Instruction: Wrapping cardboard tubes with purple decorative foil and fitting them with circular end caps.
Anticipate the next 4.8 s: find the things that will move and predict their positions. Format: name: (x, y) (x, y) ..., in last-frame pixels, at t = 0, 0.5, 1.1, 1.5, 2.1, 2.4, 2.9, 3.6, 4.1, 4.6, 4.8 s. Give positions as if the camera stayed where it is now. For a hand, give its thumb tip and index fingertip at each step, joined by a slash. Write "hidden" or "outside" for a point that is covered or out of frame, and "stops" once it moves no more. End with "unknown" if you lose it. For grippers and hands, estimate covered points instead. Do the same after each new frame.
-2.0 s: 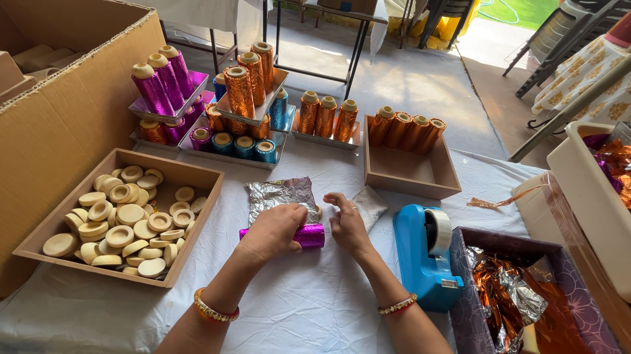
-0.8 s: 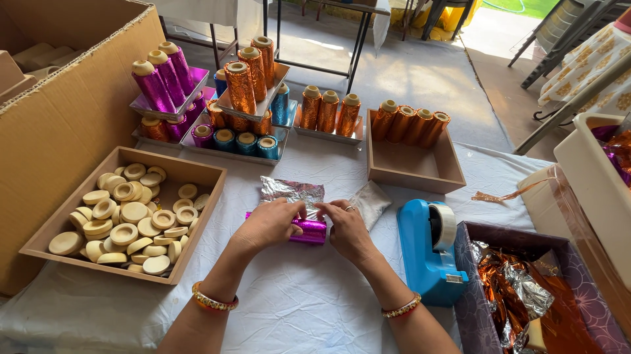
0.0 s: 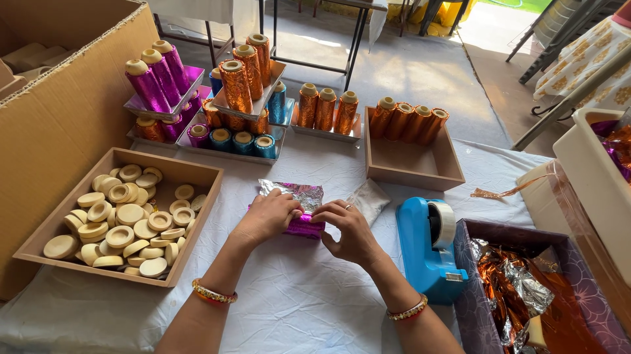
purple foil-wrapped tube: (299, 225) (300, 219) (297, 215) (296, 215) (299, 212) (301, 216) (299, 212) (299, 216) stops
small purple foil scrap: hidden hidden hidden hidden hidden (265, 246) (267, 233) stops
left hand: (300, 214)/(299, 213) (301, 226)/(295, 207) (303, 222)/(297, 205) (305, 222)/(296, 204) (296, 220)/(294, 204) (298, 216)/(296, 204) (290, 216)/(296, 202) (304, 222)/(297, 203) (303, 222)/(297, 206) (303, 218)/(293, 199) (302, 218)/(293, 206)
right hand: (322, 233)/(312, 222) (327, 237)/(310, 211) (318, 229)/(318, 222) (314, 227)/(313, 222) (291, 228)/(291, 224) (274, 245)/(272, 243) (277, 232)/(275, 229) (326, 212)/(317, 201) (314, 240)/(309, 197) (314, 235)/(308, 211) (313, 232)/(310, 210)

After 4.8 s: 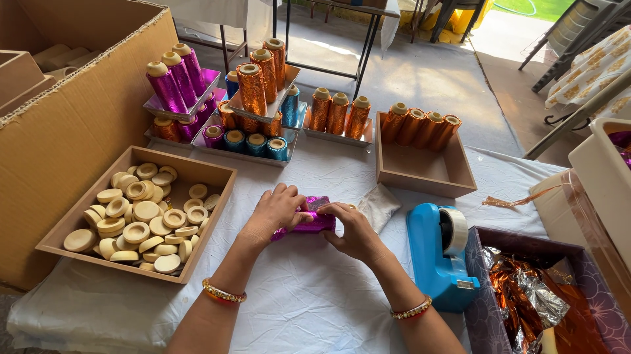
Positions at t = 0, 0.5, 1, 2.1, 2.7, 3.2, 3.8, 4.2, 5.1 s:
small purple foil scrap: (278, 234) (278, 232) (288, 205) (285, 212) (286, 211) (276, 224) (285, 233) (285, 232) (293, 231)
left hand: (312, 221)/(303, 208) (311, 215)/(302, 211) (301, 206)/(302, 201) (302, 207)/(303, 204) (304, 207)/(305, 204) (304, 199)/(307, 198) (306, 230)/(310, 213) stops
right hand: (323, 235)/(320, 213) (316, 234)/(318, 211) (314, 235)/(316, 212) (313, 234)/(321, 210) (315, 236)/(322, 216) (315, 233)/(321, 215) (318, 204)/(320, 197) (320, 206)/(319, 205) (316, 236)/(318, 216)

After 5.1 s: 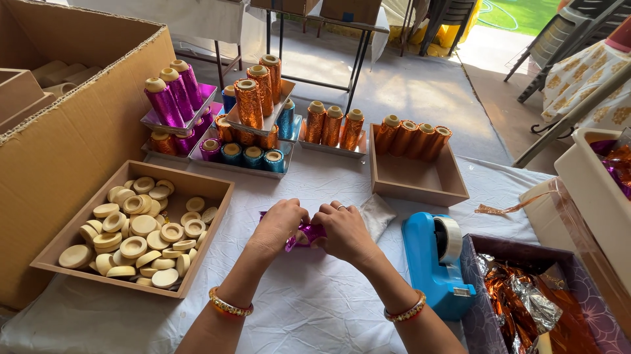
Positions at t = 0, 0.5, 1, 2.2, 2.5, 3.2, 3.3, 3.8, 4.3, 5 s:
small purple foil scrap: (291, 243) (285, 246) (271, 249) stops
piece of clear tape: hidden hidden hidden hidden hidden hidden hidden (465, 260) (461, 287) (464, 291)
right hand: (314, 247)/(316, 226) (312, 244)/(314, 229) (314, 236)/(314, 226) (460, 296)/(464, 296) (461, 291)/(466, 291) (458, 295)/(462, 287) (460, 290)/(462, 288) (474, 272)/(477, 270) (473, 301)/(471, 295) (464, 306)/(472, 311)

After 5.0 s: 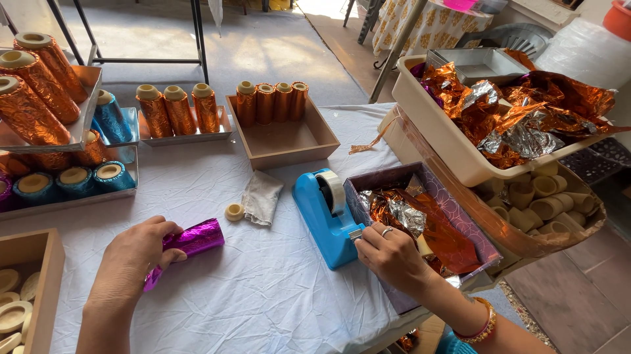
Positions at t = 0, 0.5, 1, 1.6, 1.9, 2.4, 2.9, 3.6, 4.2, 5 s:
purple foil-wrapped tube: (188, 241) (193, 236) (200, 234) stops
small purple foil scrap: (153, 278) (161, 268) (174, 258) (176, 258) (175, 257) (174, 258) (175, 256) (172, 260) stops
piece of clear tape: (356, 234) (335, 263) (200, 208) (199, 220) hidden hidden hidden hidden hidden hidden
left hand: (186, 261)/(179, 237) (189, 253)/(185, 229) (193, 252)/(189, 226) (195, 253)/(188, 228) (194, 254)/(187, 208) (192, 254)/(190, 211) (196, 252)/(192, 223) stops
right hand: (360, 247)/(366, 249) (336, 267)/(338, 261) (200, 205)/(201, 204) (202, 214)/(201, 212) (201, 217)/(200, 216) (210, 224)/(202, 223) (212, 239)/(197, 227) (218, 246)/(207, 196) (215, 240)/(219, 213) (229, 209)/(219, 197)

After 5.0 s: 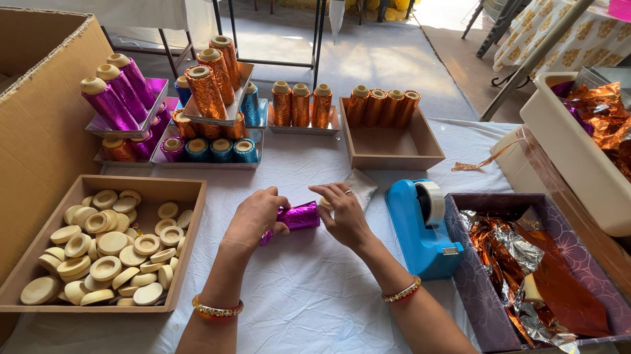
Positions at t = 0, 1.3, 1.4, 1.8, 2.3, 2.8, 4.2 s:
purple foil-wrapped tube: (293, 217) (295, 218) (295, 218) (294, 218) (292, 220) (284, 205) (296, 203)
small purple foil scrap: (266, 237) (267, 238) (267, 238) (266, 237) (265, 236) (210, 224) (248, 225)
left hand: (285, 238)/(290, 209) (285, 237)/(289, 210) (286, 236)/(290, 209) (283, 237)/(289, 209) (285, 239)/(282, 210) (264, 195)/(276, 179) (298, 198)/(285, 186)
right hand: (321, 202)/(314, 190) (314, 202)/(307, 194) (315, 204)/(307, 203) (311, 208)/(312, 208) (305, 232)/(299, 206) (302, 226)/(301, 199) (303, 213)/(309, 194)

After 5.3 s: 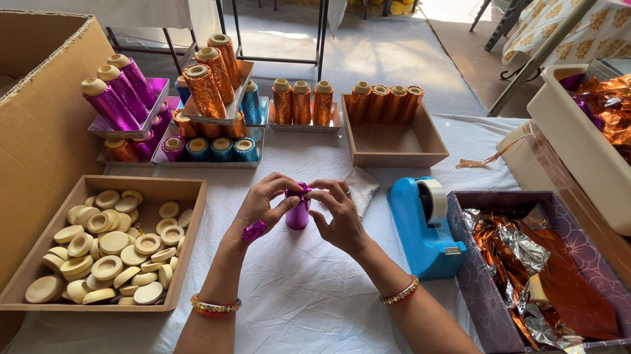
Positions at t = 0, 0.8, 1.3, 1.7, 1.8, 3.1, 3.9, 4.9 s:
purple foil-wrapped tube: (297, 208) (297, 208) (298, 211) (297, 207) (297, 206) (256, 186) stops
round beige end cap: (325, 199) (325, 199) (325, 199) (325, 199) (325, 199) (325, 199) (324, 207) (307, 193)
small whitish cloth: (362, 188) (362, 188) (362, 188) (362, 188) (362, 188) (343, 194) (338, 192) (319, 184)
small purple foil scrap: (253, 231) (254, 229) (253, 226) (256, 228) (256, 227) (230, 216) (305, 235) (296, 216)
left hand: (301, 200)/(304, 191) (301, 200)/(292, 162) (306, 213)/(307, 178) (304, 211)/(301, 167) (304, 210)/(299, 164) (268, 199)/(248, 154) (323, 215)/(328, 191) (322, 199)/(310, 190)
right hand: (309, 211)/(307, 197) (317, 208)/(301, 194) (311, 207)/(294, 192) (319, 210)/(296, 200) (318, 210)/(296, 201) (342, 195)/(336, 181) (337, 206)/(334, 189) (323, 194)/(316, 185)

